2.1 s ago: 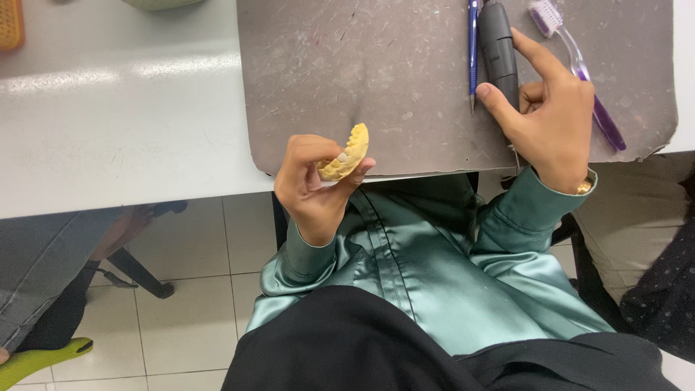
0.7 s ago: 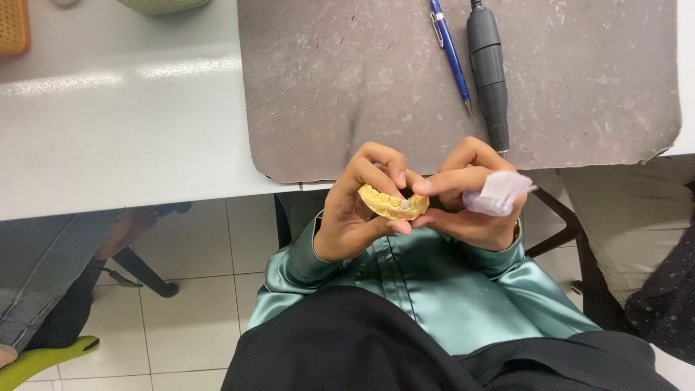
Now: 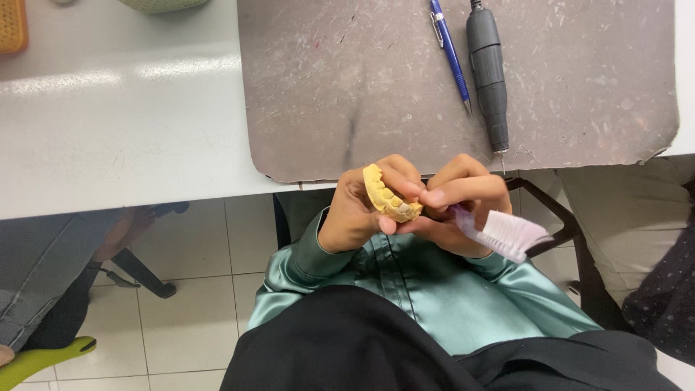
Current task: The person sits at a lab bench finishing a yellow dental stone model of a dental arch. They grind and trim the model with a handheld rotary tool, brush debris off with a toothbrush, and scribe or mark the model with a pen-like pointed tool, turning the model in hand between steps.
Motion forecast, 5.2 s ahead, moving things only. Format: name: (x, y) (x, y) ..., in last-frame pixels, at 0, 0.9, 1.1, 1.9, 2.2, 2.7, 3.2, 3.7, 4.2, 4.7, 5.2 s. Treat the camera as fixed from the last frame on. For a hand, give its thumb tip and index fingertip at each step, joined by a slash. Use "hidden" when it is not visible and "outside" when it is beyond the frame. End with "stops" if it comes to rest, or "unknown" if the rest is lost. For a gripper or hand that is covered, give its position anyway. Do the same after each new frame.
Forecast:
yellow dental arch model: (387, 198) (360, 193) (330, 179) (333, 209) (336, 210) (353, 197) (315, 213) (364, 211) (381, 220) (376, 207) (375, 193)
purple toothbrush: (478, 230) (432, 201) (416, 199) (414, 217) (415, 216) (417, 215) (409, 212) (528, 133) (579, 56) stops
dark gray rotary tool: (488, 74) (488, 74) (488, 74) (488, 74) (488, 74) (488, 74) (488, 74) (488, 74) (488, 74) (493, 71) (536, 64)
left hand: (394, 230)/(416, 194) (383, 227)/(383, 193) (364, 199)/(354, 173) (370, 235)/(360, 201) (375, 241)/(364, 207) (387, 233)/(375, 202) (348, 239)/(341, 206) (371, 240)/(374, 204) (396, 231)/(375, 224) (385, 223)/(371, 123) (375, 212)/(396, 121)
right hand: (404, 231)/(440, 191) (449, 202)/(419, 200) (426, 200)/(407, 198) (418, 216)/(402, 208) (419, 217)/(403, 207) (423, 215)/(402, 207) (416, 214)/(398, 209) (532, 143)/(547, 128) (533, 73)/(548, 59) (500, 96)/(534, 45) (507, 108)/(524, 51)

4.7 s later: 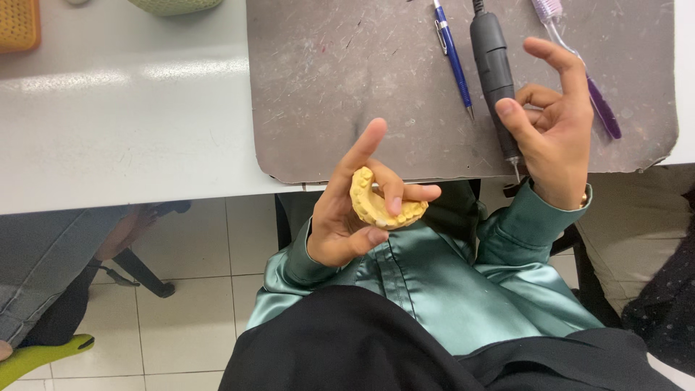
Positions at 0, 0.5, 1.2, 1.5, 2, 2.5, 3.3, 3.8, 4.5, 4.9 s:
yellow dental arch model: (378, 211) (377, 196) (375, 207) (377, 206) (391, 218) (402, 214) (401, 216) (402, 216) (408, 216) (408, 217)
dark gray rotary tool: (495, 79) (538, 73) (509, 69) stops
blue mechanical pencil: (453, 58) (453, 58) (453, 58) (444, 59) (552, 165) (464, 269) (463, 269) (462, 269) (478, 267) (468, 272)
left hand: (386, 226)/(374, 127) (376, 215)/(399, 126) (394, 227)/(366, 178) (403, 217)/(359, 174) (418, 215)/(375, 206) (415, 220)/(395, 217) (418, 220)/(404, 227) (417, 223)/(401, 224) (423, 233)/(383, 215) (424, 240)/(378, 223)
right hand: (502, 103)/(536, 55) (508, 116)/(526, 60) (455, 106)/(470, 59) (454, 97)/(457, 51) (512, 155)/(540, 142) (428, 257)/(462, 254) (428, 257)/(458, 255) (425, 256)/(455, 255) (445, 255)/(479, 252) (434, 257)/(468, 257)

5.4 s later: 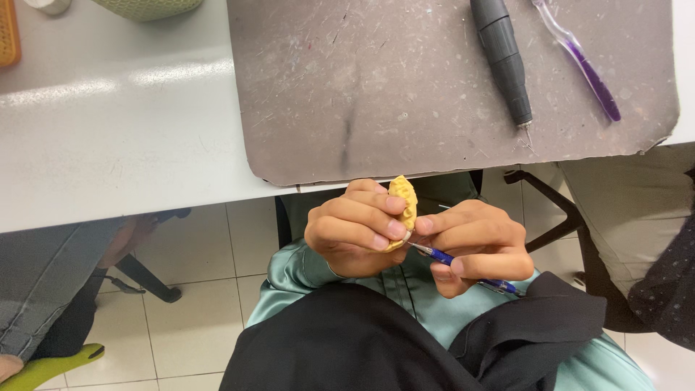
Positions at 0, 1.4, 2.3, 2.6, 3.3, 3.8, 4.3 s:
yellow dental arch model: (405, 210) (407, 211) (408, 221) stops
left hand: (417, 249)/(379, 238) (419, 250)/(379, 238) (421, 255)/(380, 254) (421, 253)/(378, 254) (405, 237)/(370, 223) (401, 239)/(367, 233) (404, 239)/(366, 233)

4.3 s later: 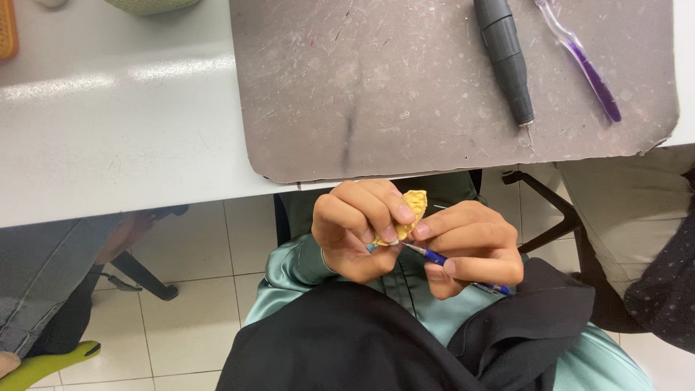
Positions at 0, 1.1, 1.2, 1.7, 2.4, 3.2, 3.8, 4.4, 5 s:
yellow dental arch model: (408, 220) (389, 204) (389, 200) (406, 194) (386, 192) (370, 195) (368, 209) (370, 210) (381, 191)
dark gray rotary tool: (505, 54) (505, 54) (505, 54) (505, 54) (505, 54) (505, 54) (505, 54) (506, 52) (534, 73)
blue mechanical pencil: (456, 267) (488, 260) (491, 254) (474, 244) (420, 83) (408, 63) stops
left hand: (404, 237)/(366, 232) (388, 230)/(395, 162) (382, 228)/(394, 154) (406, 214)/(404, 158) (396, 211)/(371, 170) (400, 201)/(355, 213) (398, 203)/(355, 213) (402, 207)/(359, 210) (390, 217)/(381, 172)
right hand: (427, 257)/(460, 259) (480, 261)/(484, 238) (484, 263)/(476, 240) (463, 252)/(444, 233) (420, 112)/(448, 115) (491, 81)/(516, 76) (491, 86)/(517, 78) (494, 87)/(523, 52) (570, 124)/(512, 91)

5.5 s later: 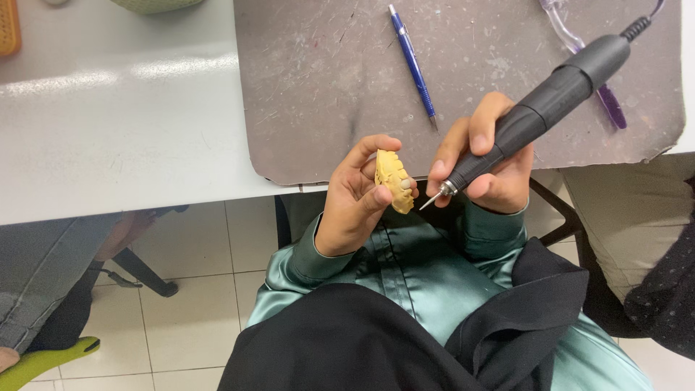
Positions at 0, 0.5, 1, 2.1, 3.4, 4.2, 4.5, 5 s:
yellow dental arch model: (393, 181) (387, 169) (385, 164) stops
dark gray rotary tool: (538, 112) (532, 151) (516, 184) (511, 189) (510, 192) (510, 200) stops
left hand: (387, 189)/(395, 141) (379, 174)/(385, 131) (376, 169)/(392, 124) (376, 165)/(394, 123) (376, 165)/(390, 122) (380, 165)/(391, 117) (379, 166)/(388, 120) (378, 165)/(389, 126)
right hand: (483, 184)/(483, 138) (443, 181)/(470, 138) (431, 186)/(459, 161) (426, 183)/(455, 167) (427, 181)/(449, 162) (423, 182)/(443, 169) (421, 185)/(441, 171) (423, 188)/(442, 171)

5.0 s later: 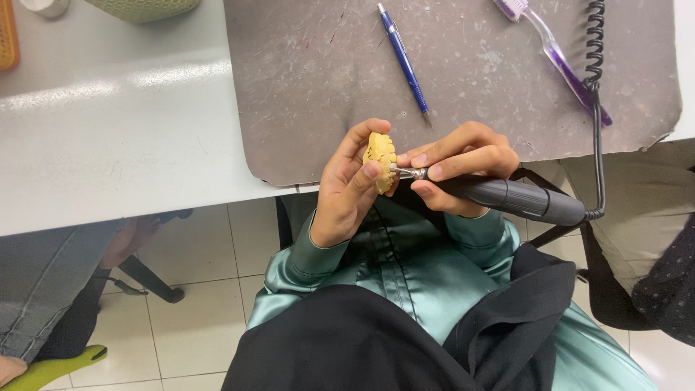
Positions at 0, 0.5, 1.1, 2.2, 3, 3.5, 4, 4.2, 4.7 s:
dark gray rotary tool: (506, 194) (506, 196) (509, 198) (506, 199) (506, 199) (506, 199) (505, 199) (507, 199) (561, 134)
right hand: (421, 185)/(439, 167) (420, 186)/(438, 170) (425, 181)/(448, 168) (421, 183)/(441, 169) (424, 185)/(446, 170) (420, 190)/(440, 172) (421, 192)/(439, 174) (421, 193)/(439, 173) (477, 150)/(482, 138)

